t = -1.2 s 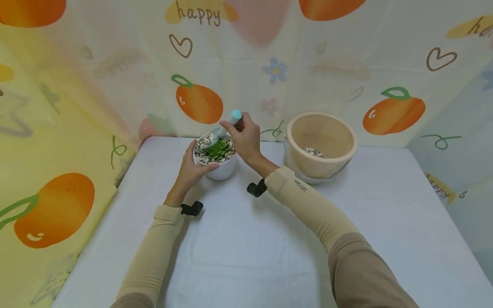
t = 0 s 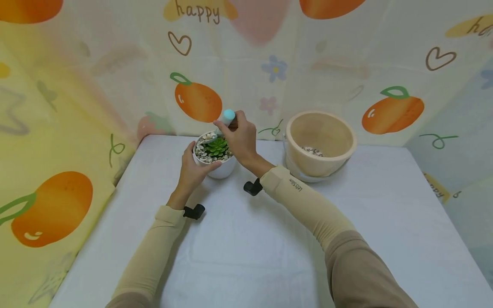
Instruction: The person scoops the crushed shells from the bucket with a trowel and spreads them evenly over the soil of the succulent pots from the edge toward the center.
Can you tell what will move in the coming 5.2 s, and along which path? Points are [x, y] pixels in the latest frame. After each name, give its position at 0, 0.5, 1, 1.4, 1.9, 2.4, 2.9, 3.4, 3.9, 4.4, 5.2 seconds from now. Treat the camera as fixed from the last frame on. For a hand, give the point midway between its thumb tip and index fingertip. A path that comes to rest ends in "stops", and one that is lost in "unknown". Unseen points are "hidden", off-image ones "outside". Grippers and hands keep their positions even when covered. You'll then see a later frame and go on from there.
light blue trowel: [221, 127] [223, 127] [225, 125] [223, 128] [224, 126] [227, 125] [233, 121] [232, 124] [234, 125] [241, 125] [258, 121]
right hand: [217, 122] [217, 123] [218, 121] [218, 124] [218, 123] [219, 121] [226, 116] [228, 115] [235, 113] [245, 112] [265, 107]

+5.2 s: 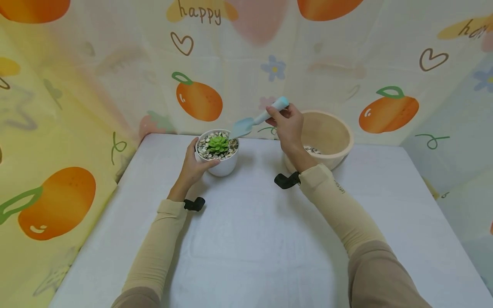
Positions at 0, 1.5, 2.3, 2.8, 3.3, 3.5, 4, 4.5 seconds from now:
light blue trowel: [257, 120] [298, 114] [313, 118] [323, 118] [332, 118] [329, 121] [321, 128] [316, 134]
right hand: [265, 106] [310, 100] [326, 104] [338, 103] [345, 102] [341, 105] [323, 114] [311, 123]

